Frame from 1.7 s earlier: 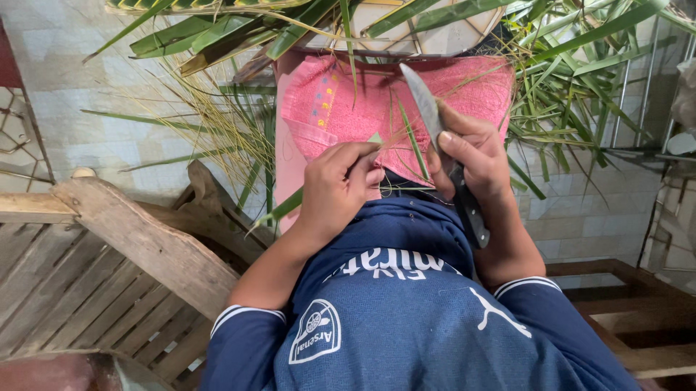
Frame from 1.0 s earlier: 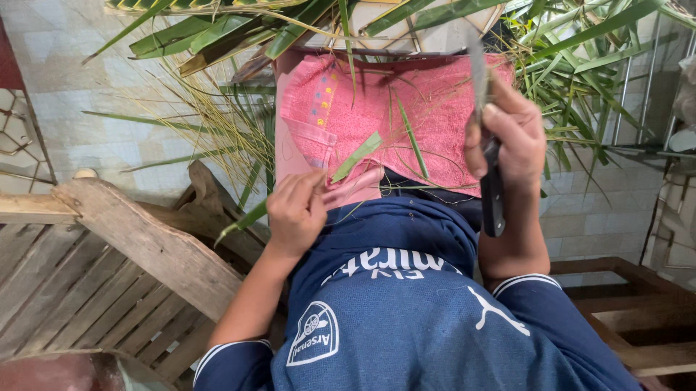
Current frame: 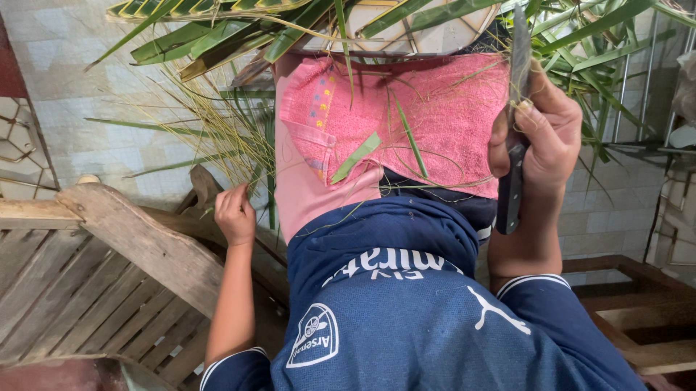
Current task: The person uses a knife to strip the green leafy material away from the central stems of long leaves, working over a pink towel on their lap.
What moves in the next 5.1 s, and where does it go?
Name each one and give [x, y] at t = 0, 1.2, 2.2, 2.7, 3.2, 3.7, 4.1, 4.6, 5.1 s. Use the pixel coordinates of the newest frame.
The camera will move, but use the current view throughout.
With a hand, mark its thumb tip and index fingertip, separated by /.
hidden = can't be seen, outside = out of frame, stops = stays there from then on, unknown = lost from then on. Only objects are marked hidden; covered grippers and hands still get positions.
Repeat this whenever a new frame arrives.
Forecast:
black-handled knife: [515, 130] [434, 160] [455, 179] [561, 132] [479, 170] [461, 179] [484, 160] [545, 146] [439, 201]
partly stripped leaf stem: [256, 179] [309, 146] [424, 147] [407, 184] [415, 144] [420, 153] [412, 169] [392, 174] [409, 152]
left hand: [242, 190]/[247, 183] [304, 139]/[307, 142] [412, 157]/[417, 151] [402, 189]/[397, 198] [414, 151]/[414, 152] [411, 158]/[416, 160] [404, 181]/[407, 181] [389, 183]/[393, 187] [398, 171]/[402, 178]
right hand: [517, 106]/[518, 52] [436, 141]/[410, 120] [441, 167]/[421, 125] [579, 92]/[567, 75] [475, 144]/[462, 92] [452, 161]/[433, 122] [481, 138]/[470, 95] [537, 107]/[534, 43] [424, 185]/[402, 147]

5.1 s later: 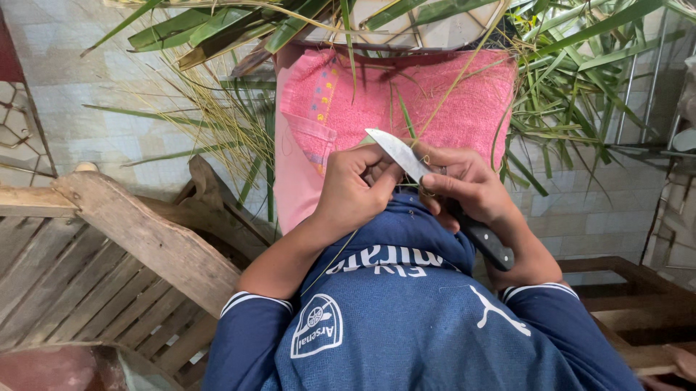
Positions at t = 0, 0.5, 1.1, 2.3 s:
black-handled knife: [440, 198] [478, 164] [597, 109] [517, 99]
partly stripped leaf stem: [411, 147] [402, 175] [205, 162] hidden
left hand: [399, 165]/[403, 173] [400, 182]/[405, 182] [226, 163]/[233, 171] [289, 25]/[282, 7]
right hand: [425, 181]/[404, 141] [471, 144]/[456, 105] [634, 71]/[598, 39] [512, 73]/[495, 73]

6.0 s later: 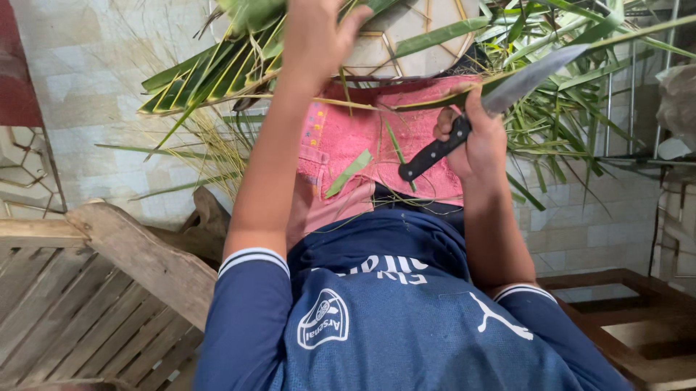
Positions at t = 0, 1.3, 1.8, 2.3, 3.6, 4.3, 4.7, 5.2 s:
black-handled knife: [489, 109] [382, 116] [395, 142] [581, 109] [575, 163] [448, 150] [524, 72] [516, 54]
green leaf with pale stalk strip: [478, 87] [406, 80] [407, 82] [403, 56] [417, 72] [418, 107] [427, 61] [428, 81]
long green leaf: hidden hidden hidden hidden [519, 81] [508, 74] [488, 69] [394, 74]
right hand: [472, 90]/[456, 94] [383, 86]/[372, 128] [388, 105]/[385, 136] [581, 76]/[605, 73] [580, 143]/[597, 158] [471, 106]/[468, 50] [514, 51]/[517, 35] [476, 65]/outside

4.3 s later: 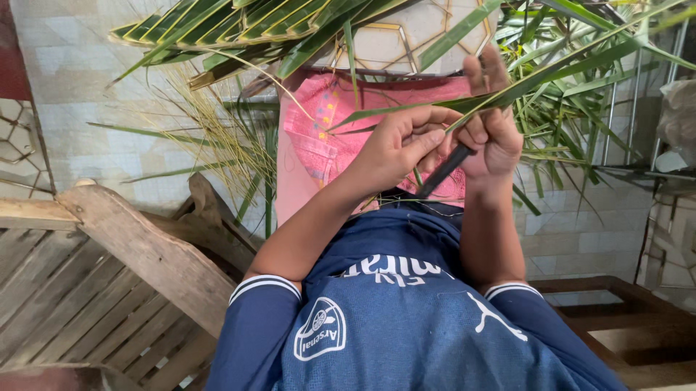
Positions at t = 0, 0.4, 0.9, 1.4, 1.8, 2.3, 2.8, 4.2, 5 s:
black-handled knife: [462, 152] [542, 77] [541, 58] [529, 58] [565, 44] [537, 60] [606, 47] [433, 166] [453, 165]
green leaf with pale stalk strip: [435, 106] [444, 59] [447, 80] [435, 88] [445, 96] [443, 109] [448, 111] [424, 95] [424, 95]
long green leaf: [533, 78] [510, 72] [415, 71] [446, 77] [428, 55] [460, 72] [299, 33] [445, 64] [465, 101]
left hand: [445, 133]/[464, 121] [397, 148]/[416, 136] [353, 159]/[362, 143] [397, 157]/[401, 135] [365, 101]/[378, 112] [365, 140]/[374, 140] [271, 93]/[285, 101] [399, 118]/[407, 114] [416, 144]/[423, 155]
right hand: [491, 109]/[490, 51] [533, 54]/[539, 38] [498, 67]/outside [467, 52]/[458, 43] [541, 19]/[558, 22] [487, 49]/[470, 43] outside/[602, 4] [423, 146]/[420, 112] [451, 135]/[455, 93]

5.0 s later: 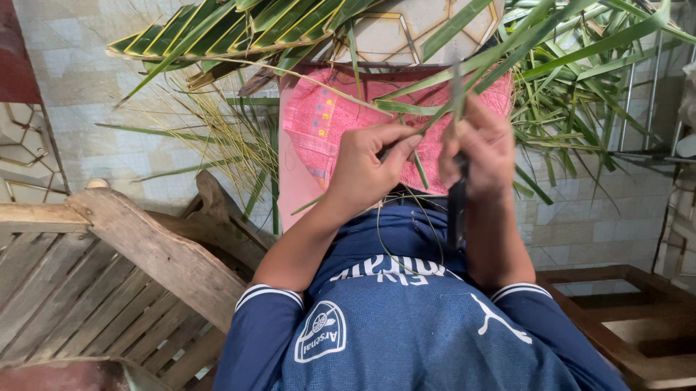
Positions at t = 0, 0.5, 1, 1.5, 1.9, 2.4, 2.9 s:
black-handled knife: [457, 157] [472, 146] [469, 142] [470, 143] [459, 141] [540, 121] [582, 118]
long green leaf: [468, 89] [463, 96] [461, 92] [458, 96] [457, 91] [466, 94] [456, 72]
left hand: [417, 137]/[425, 149] [397, 149]/[407, 147] [398, 150]/[409, 149] [391, 146]/[404, 147] [385, 151]/[392, 152] [328, 157]/[335, 163] [331, 148]/[334, 155]
right hand: [454, 125]/[457, 81] [472, 122]/[483, 76] [465, 123]/[478, 76] [469, 121]/[489, 78] [456, 122]/[472, 79] [545, 94]/[576, 52] [620, 79]/[665, 45]

